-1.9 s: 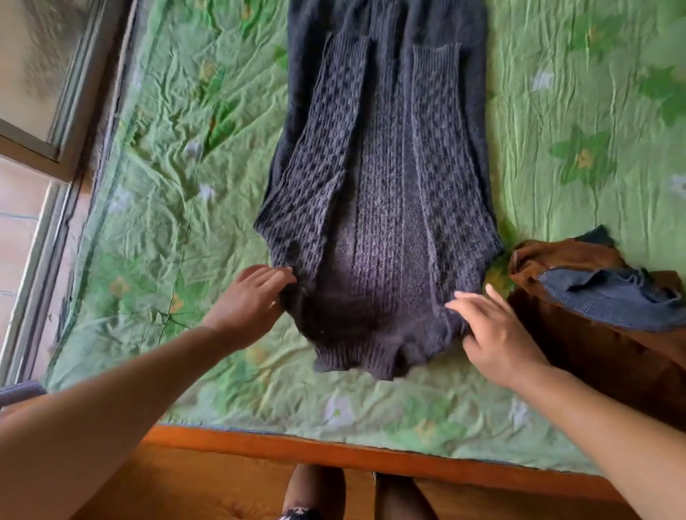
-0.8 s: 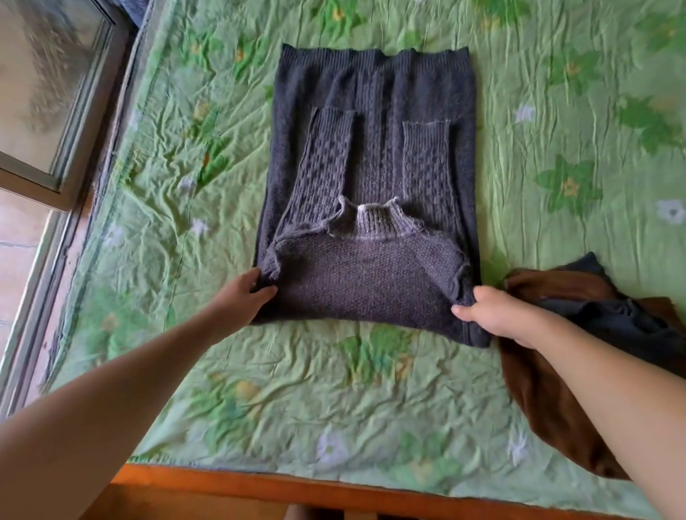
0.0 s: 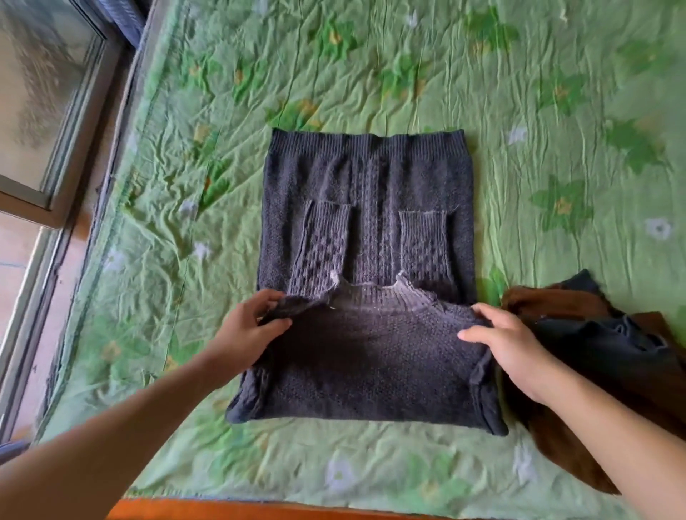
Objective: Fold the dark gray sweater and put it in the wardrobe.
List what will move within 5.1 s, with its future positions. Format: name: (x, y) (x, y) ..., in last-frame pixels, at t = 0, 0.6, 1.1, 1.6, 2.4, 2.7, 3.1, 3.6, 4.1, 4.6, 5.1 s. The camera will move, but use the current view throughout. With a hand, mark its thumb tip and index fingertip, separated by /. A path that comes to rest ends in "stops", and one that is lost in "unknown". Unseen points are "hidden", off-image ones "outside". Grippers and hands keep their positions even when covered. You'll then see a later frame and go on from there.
dark gray knit sweater: (368, 295) (372, 249) (372, 255) (367, 328) (370, 301) (370, 302) (368, 297) (368, 297) (368, 297) (366, 305) (408, 290)
left hand: (290, 323)/(290, 308) (289, 265)/(273, 250) (274, 316)/(279, 310) (262, 399)/(253, 389) (289, 224)/(283, 210) (297, 234)/(284, 215) (316, 281)/(306, 247) (321, 311)/(310, 274) (287, 342)/(258, 310) (272, 371)/(255, 370) (434, 394)/(433, 357)
right hand: (452, 333)/(456, 326) (450, 276)/(459, 270) (467, 320)/(453, 308) (468, 407)/(473, 384) (454, 231)/(461, 224) (435, 241)/(450, 224) (381, 277)/(385, 238) (383, 315)/(385, 275) (310, 260)/(304, 218) (286, 255)/(259, 247) (440, 212)/(412, 213)

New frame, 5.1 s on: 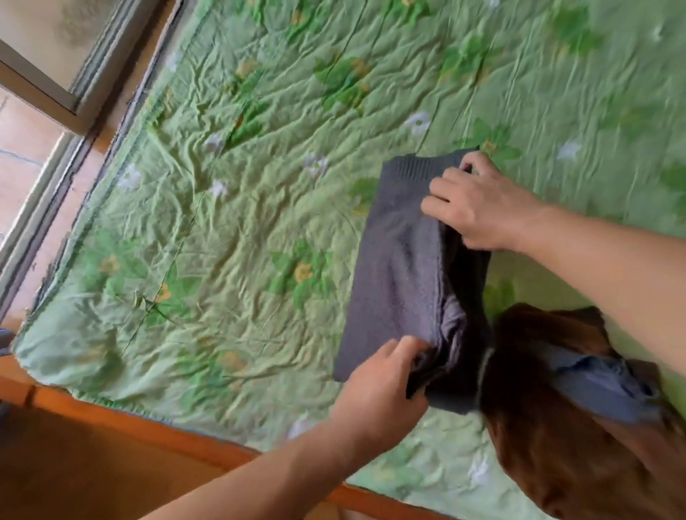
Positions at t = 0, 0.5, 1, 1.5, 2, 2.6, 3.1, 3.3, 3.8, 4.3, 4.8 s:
dark gray knit sweater: (418, 281) (443, 293) (445, 299) (370, 257) (374, 256) (374, 256) (373, 259) (377, 265) (610, 393) hidden hidden
left hand: (418, 386)/(427, 352) (470, 389)/(458, 357) (389, 374)/(367, 353) (297, 229)/(272, 210) (323, 270)/(319, 226) (291, 243)/(279, 209) (286, 243)/(280, 241) (290, 240)/(272, 225) (508, 215)/(527, 118) unknown
right hand: (473, 210)/(444, 203) (490, 236)/(480, 226) (441, 222)/(450, 210) (442, 249)/(479, 241) (354, 275)/(360, 230) (421, 247)/(450, 219) (451, 255)/(441, 254) (461, 261)/(474, 251) outside unknown

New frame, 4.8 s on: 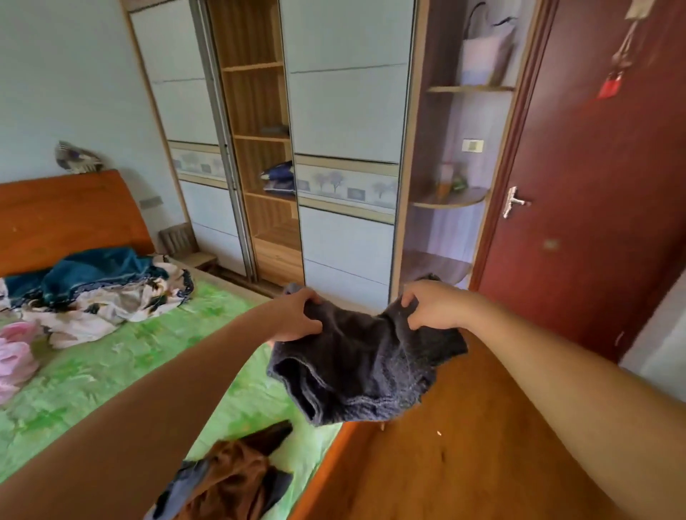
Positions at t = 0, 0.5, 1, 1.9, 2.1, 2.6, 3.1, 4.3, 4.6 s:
dark gray knit sweater: (362, 359) (453, 290) (412, 237) (366, 206) (350, 203) (283, 190) (251, 180) (242, 141) (255, 133)
left hand: (321, 325)/(321, 302) (423, 262)/(418, 248) (392, 220)/(387, 212) (349, 197)/(338, 193) (334, 195)/(324, 191) (267, 182)/(257, 179) (236, 171)/(228, 168) (230, 128)/(229, 125) (245, 121)/(246, 117)
right hand: (411, 322)/(409, 308) (496, 259)/(491, 255) (436, 214)/(429, 209) (377, 186)/(369, 184) (359, 184)/(351, 182) (291, 174)/(285, 173) (258, 165)/(253, 165) (252, 127)/(252, 126) (268, 120)/(267, 117)

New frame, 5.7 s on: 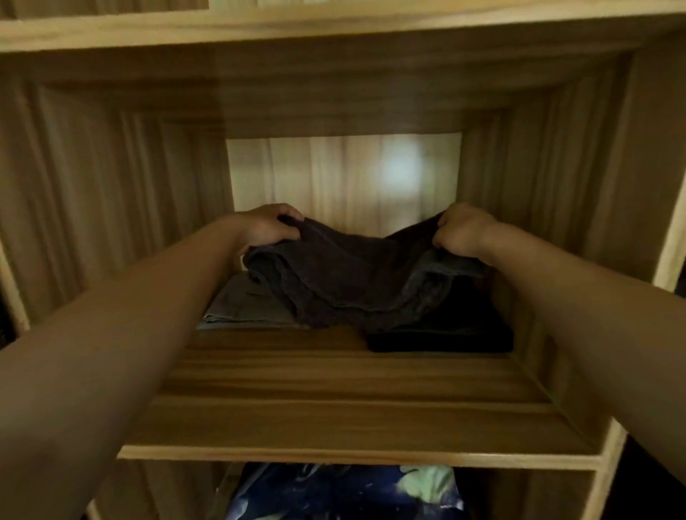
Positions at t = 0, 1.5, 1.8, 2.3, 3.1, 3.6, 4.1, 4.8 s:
dark gray knit sweater: (362, 277) (437, 303) (438, 313) (437, 317) (434, 303) (428, 294) (421, 302) (421, 302)
left hand: (300, 236)/(306, 223) (406, 263)/(391, 248) (412, 264)/(401, 251) (402, 270)/(390, 261) (405, 292)/(388, 284) (410, 294)/(383, 287) (395, 339)/(374, 343) outside
right hand: (436, 242)/(438, 239) (428, 285)/(448, 276) (430, 293)/(456, 283) (402, 279)/(423, 269) (393, 346)/(421, 294) (410, 352)/(424, 295) (450, 364)/(469, 359) unknown

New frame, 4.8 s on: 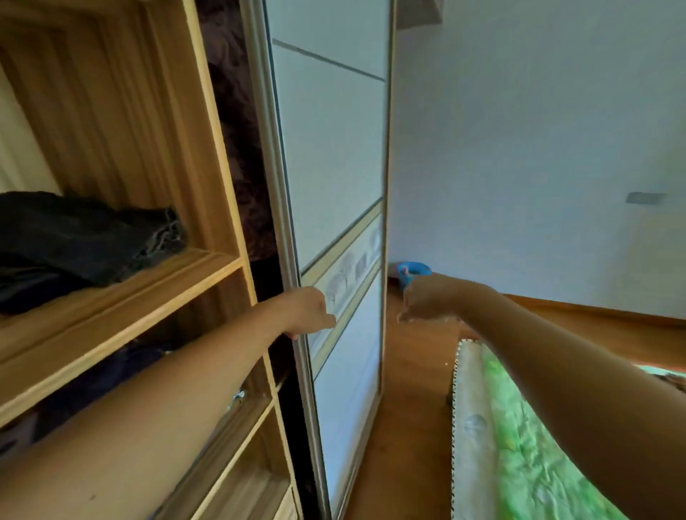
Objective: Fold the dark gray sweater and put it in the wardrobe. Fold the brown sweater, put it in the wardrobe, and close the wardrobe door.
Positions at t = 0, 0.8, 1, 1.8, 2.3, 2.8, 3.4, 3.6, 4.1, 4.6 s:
left hand: (335, 319)/(318, 322) (440, 281)/(435, 281) (443, 267)/(439, 266) (475, 243)/(473, 244) (496, 227)/(495, 228) (508, 221)/(509, 223) (586, 239)/(591, 242) (631, 252)/(637, 255) outside outside
right hand: (397, 319)/(413, 314) (492, 288)/(499, 290) (490, 273)/(496, 277) (508, 244)/(513, 247) (526, 233)/(531, 236) (534, 229)/(540, 234) (601, 253)/(606, 260) (642, 267)/(644, 271) outside outside

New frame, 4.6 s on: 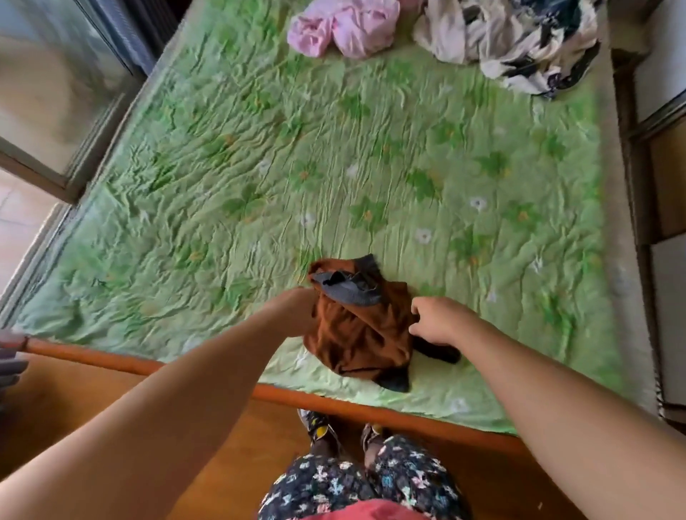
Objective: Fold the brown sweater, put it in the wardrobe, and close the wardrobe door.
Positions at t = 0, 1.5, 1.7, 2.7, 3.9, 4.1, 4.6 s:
brown sweater with gray trim: (362, 322) (360, 264) (346, 222) (297, 50) outside outside (351, 221)
left hand: (319, 312)/(323, 301) (319, 160)/(327, 139) (279, 83)/(308, 60) outside outside outside (289, 294)/(295, 294)
right hand: (410, 326)/(416, 316) (384, 239)/(375, 227) (397, 154)/(413, 142) outside outside outside (388, 299)/(381, 294)

